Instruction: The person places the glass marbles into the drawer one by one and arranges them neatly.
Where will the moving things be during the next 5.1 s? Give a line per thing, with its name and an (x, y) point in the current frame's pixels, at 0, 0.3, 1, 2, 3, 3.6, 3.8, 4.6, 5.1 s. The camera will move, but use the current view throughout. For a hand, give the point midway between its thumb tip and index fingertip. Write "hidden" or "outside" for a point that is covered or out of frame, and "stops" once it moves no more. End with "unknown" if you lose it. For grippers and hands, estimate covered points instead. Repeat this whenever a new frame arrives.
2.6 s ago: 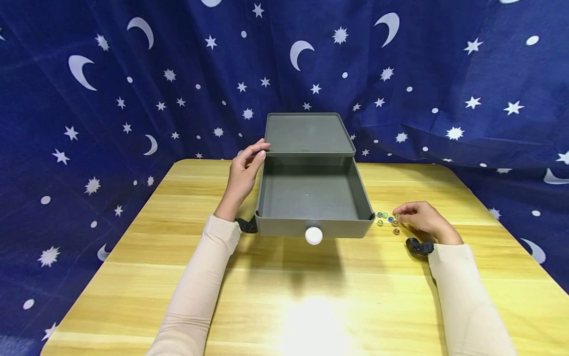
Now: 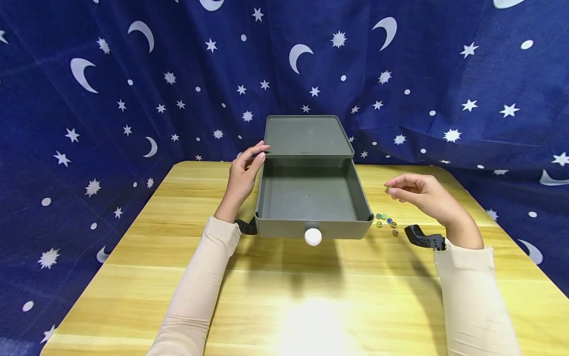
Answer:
yellow-green glass marble: (388, 190) (386, 189) (376, 186) (361, 184) (342, 188) (339, 189) (337, 193) hidden hidden
right hand: (398, 191) (396, 189) (386, 188) (369, 188) (350, 188) (347, 189) (346, 189) (349, 189) (359, 189)

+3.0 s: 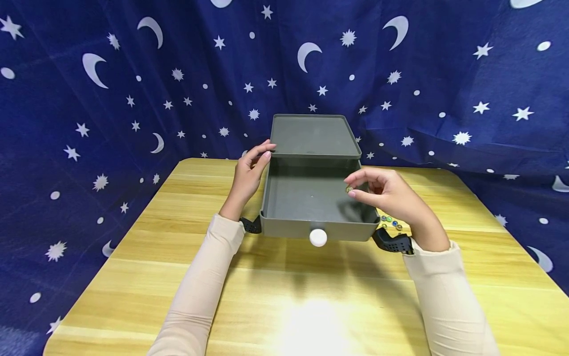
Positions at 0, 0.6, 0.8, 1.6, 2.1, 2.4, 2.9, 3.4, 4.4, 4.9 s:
right hand: (357, 190) (354, 191) (353, 191) (356, 190) (366, 191) (375, 189) (393, 179) (399, 180) (406, 200) (410, 214)

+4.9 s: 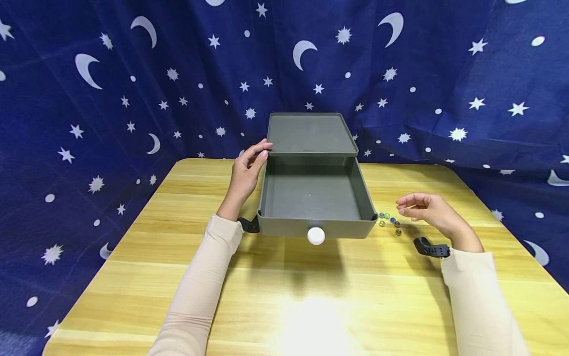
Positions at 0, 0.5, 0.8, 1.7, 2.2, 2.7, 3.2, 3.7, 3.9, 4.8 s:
amber glass marble: (398, 232) (398, 232) (398, 232) (398, 232) (398, 233) (399, 233) (400, 232) (404, 225) (404, 221) (408, 200)
right hand: (407, 211) (411, 219) (410, 224) (408, 234) (407, 234) (408, 235) (410, 234) (413, 228) (414, 225) (419, 203)

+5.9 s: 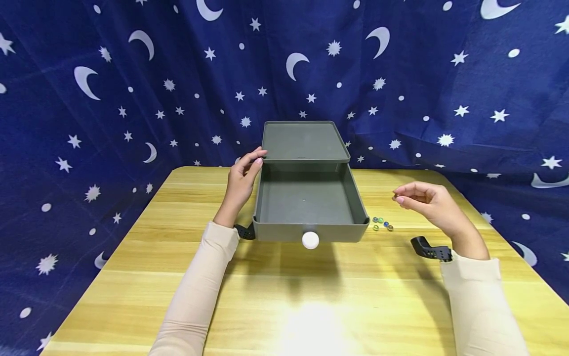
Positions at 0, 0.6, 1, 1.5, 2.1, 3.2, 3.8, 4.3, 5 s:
amber glass marble: (395, 198) (390, 197) (386, 197) (382, 197) (376, 195) (365, 192) (357, 189) (347, 190) (337, 191)
right hand: (405, 199) (400, 199) (397, 199) (392, 199) (386, 198) (376, 194) (366, 189) (356, 192) (346, 193)

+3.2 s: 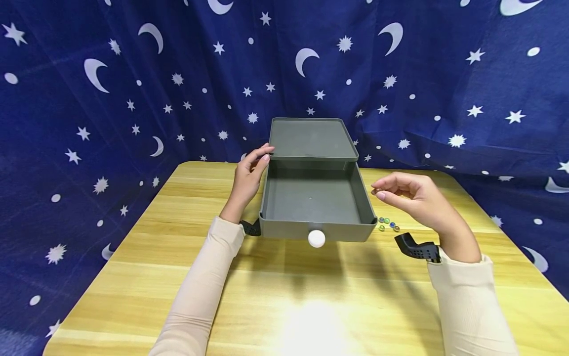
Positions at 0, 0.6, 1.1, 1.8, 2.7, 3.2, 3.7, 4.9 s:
amber glass marble: (374, 192) (366, 188) (355, 189) (345, 190) hidden hidden hidden hidden
right hand: (385, 194) (376, 189) (365, 191) (354, 192) (362, 190) (378, 189) (394, 185) (412, 191)

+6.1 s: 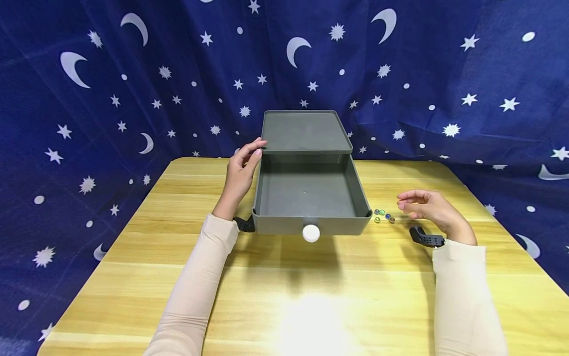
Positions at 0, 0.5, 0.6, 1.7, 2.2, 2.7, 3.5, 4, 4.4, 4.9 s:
orange-brown glass marble: (391, 220) (391, 220) (391, 220) (392, 221) (393, 221) (398, 218) (400, 212) (401, 205) (400, 200) (397, 192)
right hand: (408, 204) (405, 213) (406, 213) (403, 222) (403, 224) (409, 222) (408, 211) (409, 206) (407, 201) (406, 194)

